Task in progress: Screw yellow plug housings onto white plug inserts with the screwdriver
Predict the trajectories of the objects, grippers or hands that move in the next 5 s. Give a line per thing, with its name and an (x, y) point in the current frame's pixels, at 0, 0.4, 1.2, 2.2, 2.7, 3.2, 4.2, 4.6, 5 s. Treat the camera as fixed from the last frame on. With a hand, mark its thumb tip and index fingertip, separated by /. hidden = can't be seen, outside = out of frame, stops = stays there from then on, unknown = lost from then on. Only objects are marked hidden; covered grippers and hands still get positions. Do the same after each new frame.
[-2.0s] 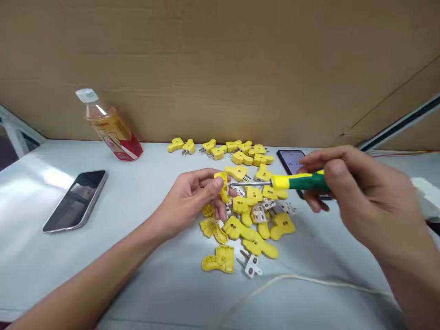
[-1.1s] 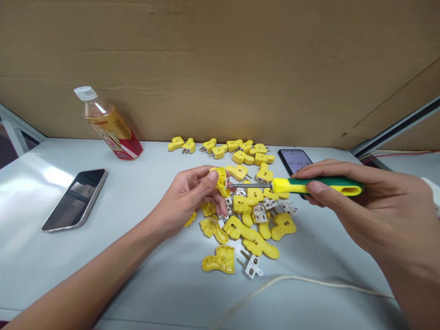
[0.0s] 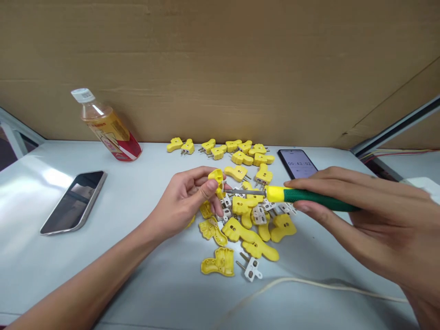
green and yellow screwdriver: (292, 195) (290, 197) (294, 202) (295, 189) (294, 180) (292, 180) (279, 207) (271, 207) (278, 201)
yellow plug housing half: (217, 182) (216, 181) (219, 183) (218, 186) (216, 185) (217, 185) (229, 205) (233, 206) (235, 209)
left hand: (236, 179)/(229, 190) (238, 182)/(230, 186) (235, 182)/(231, 191) (231, 178)/(227, 194) (228, 171)/(218, 195) (231, 172)/(219, 194) (239, 183)/(246, 201) (244, 191)/(245, 196) (242, 189)/(245, 196)
right hand: (293, 198)/(288, 196) (291, 187)/(297, 211) (286, 202)/(285, 211) (292, 177)/(303, 186) (293, 182)/(316, 165) (297, 185)/(310, 165) (242, 206)/(254, 218) (244, 206)/(249, 219) (248, 204)/(251, 213)

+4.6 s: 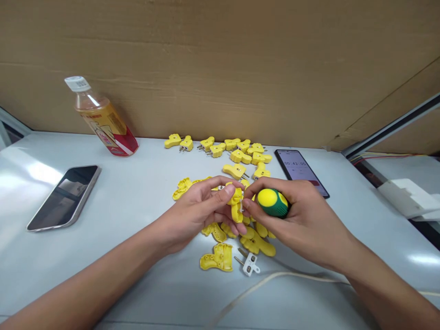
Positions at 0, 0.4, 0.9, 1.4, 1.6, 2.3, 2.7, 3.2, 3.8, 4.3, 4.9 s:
green and yellow screwdriver: (272, 203) (279, 197) (284, 198) (286, 199) (288, 202) (291, 207) (286, 210) (273, 220) (268, 217) (251, 224) (266, 206)
yellow plug housing half: (236, 202) (236, 205) (197, 173) stops
left hand: (247, 186)/(246, 192) (244, 185)/(246, 193) (198, 160)/(199, 173) (221, 181)/(226, 174) (248, 213)/(249, 196) (245, 210)/(253, 209) (243, 210)/(251, 215) (237, 201)/(239, 212) (227, 189)/(230, 210) (219, 208)/(213, 214) (211, 193)/(211, 204)
right hand: (245, 202)/(250, 214) (249, 200)/(252, 209) (253, 198)/(259, 208) (257, 198)/(258, 208) (257, 199)/(259, 210) (251, 199)/(258, 212) (250, 200)/(256, 211) (252, 211)/(243, 217) (253, 208)/(244, 215) (255, 221)/(246, 227) (261, 205)/(247, 205)

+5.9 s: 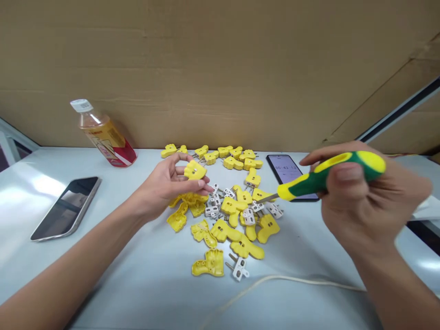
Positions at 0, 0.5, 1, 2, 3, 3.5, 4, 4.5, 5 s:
green and yellow screwdriver: (316, 180) (241, 186) (239, 191) (231, 218) (243, 201) (239, 192) (236, 188) (240, 182) (279, 161)
yellow plug housing cover: (195, 171) (175, 184) (175, 188) hidden (181, 199) (183, 198) (183, 195) (183, 199) (191, 196)
yellow plug housing half: (195, 176) (173, 189) (173, 192) hidden (179, 202) (180, 200) (180, 198) (181, 201) (189, 201)
left hand: (209, 182)/(193, 162) (188, 159)/(190, 181) (183, 162)/(192, 181) (185, 181)/(188, 205) (186, 166)/(195, 192) (180, 172)/(193, 190) (179, 171)/(193, 187) (180, 168)/(194, 190) (185, 160)/(205, 185)
right hand: (332, 153)/(300, 171) (260, 181)/(247, 179) (241, 196)/(241, 186) (221, 213)/(230, 235) (241, 187)/(248, 192) (243, 187)/(252, 198) (245, 189)/(242, 188) (245, 178)/(249, 165) (271, 139)/(290, 139)

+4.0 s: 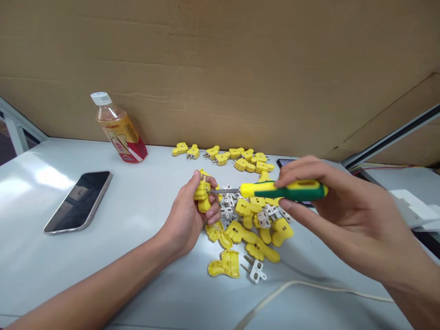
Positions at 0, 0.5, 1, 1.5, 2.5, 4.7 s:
green and yellow screwdriver: (268, 190) (271, 184) (323, 166) (283, 207) (300, 222) (294, 222)
yellow plug housing cover: (204, 194) (206, 198) (220, 195) (247, 198) (272, 215) hidden
yellow plug housing half: (200, 197) (202, 200) (216, 200) (244, 206) (226, 197) (207, 202)
white plug insert: hidden hidden hidden (230, 191) (218, 179) (213, 189)
left hand: (199, 169)/(214, 186) (201, 166)/(216, 189) (217, 159)/(230, 185) (262, 203)/(253, 187) (241, 190)/(224, 174) (210, 177)/(223, 193)
right hand: (277, 192)/(276, 190) (277, 181)/(282, 168) (318, 143)/(336, 144) (251, 210)/(260, 220) (296, 222)/(277, 216) (295, 230)/(292, 217)

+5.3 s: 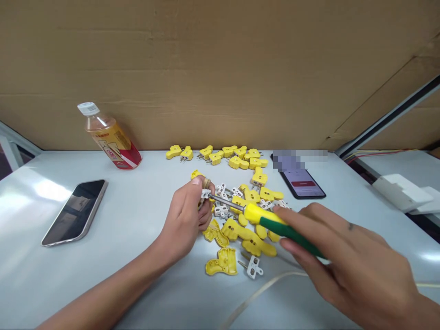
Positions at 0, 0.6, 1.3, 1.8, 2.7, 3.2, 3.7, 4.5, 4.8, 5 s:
green and yellow screwdriver: (268, 221) (267, 206) (269, 192) (283, 192) (264, 206) (258, 228) (276, 207) (284, 194) (274, 191) (276, 188)
yellow plug housing half: (198, 202) (196, 201) (201, 205) (201, 205) hidden hidden (202, 208) (208, 212) stops
white plug insert: (206, 193) (200, 187) (205, 190) (206, 191) (203, 191) (204, 195) (208, 192) (212, 197) stops
left hand: (215, 172)/(214, 198) (200, 167)/(209, 191) (204, 170)/(214, 192) (204, 174)/(214, 194) (199, 174)/(210, 194) (200, 178)/(209, 203) (212, 170)/(216, 194) (209, 182)/(214, 203) (207, 183)/(216, 204) (208, 186)/(218, 207)
right hand: (285, 236)/(264, 221) (264, 211)/(268, 201) (278, 194)/(281, 183) (291, 190)/(291, 191) (275, 201)/(265, 204) (266, 238)/(246, 221) (279, 202)/(290, 189) (287, 191)/(288, 184) (280, 186)/(280, 189) (275, 180)/(282, 183)

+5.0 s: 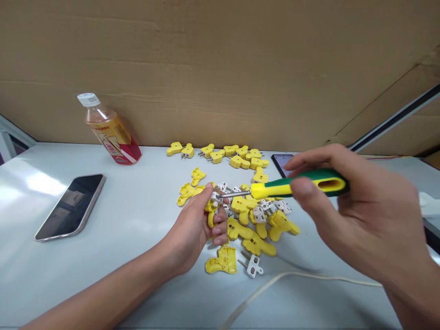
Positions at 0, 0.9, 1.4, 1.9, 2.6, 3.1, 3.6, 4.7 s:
green and yellow screwdriver: (283, 187) (311, 166) (307, 174) (273, 222) (273, 190) hidden hidden (262, 233)
yellow plug housing half: (211, 212) (214, 215) (216, 218) (220, 226) (205, 203) (207, 205) (205, 205) (196, 200)
white plug insert: (217, 198) (227, 200) (228, 200) (238, 216) (254, 193) (254, 192) (254, 192) hidden
left hand: (211, 184)/(220, 205) (216, 188)/(225, 213) (224, 191)/(231, 215) (245, 208)/(233, 227) (205, 177)/(220, 200) (211, 174)/(217, 209) (206, 173)/(214, 208) (208, 167)/(211, 199)
right hand: (283, 179)/(289, 182) (304, 160)/(320, 157) (301, 175)/(315, 150) (256, 222)/(240, 217) (264, 195)/(271, 202) unknown

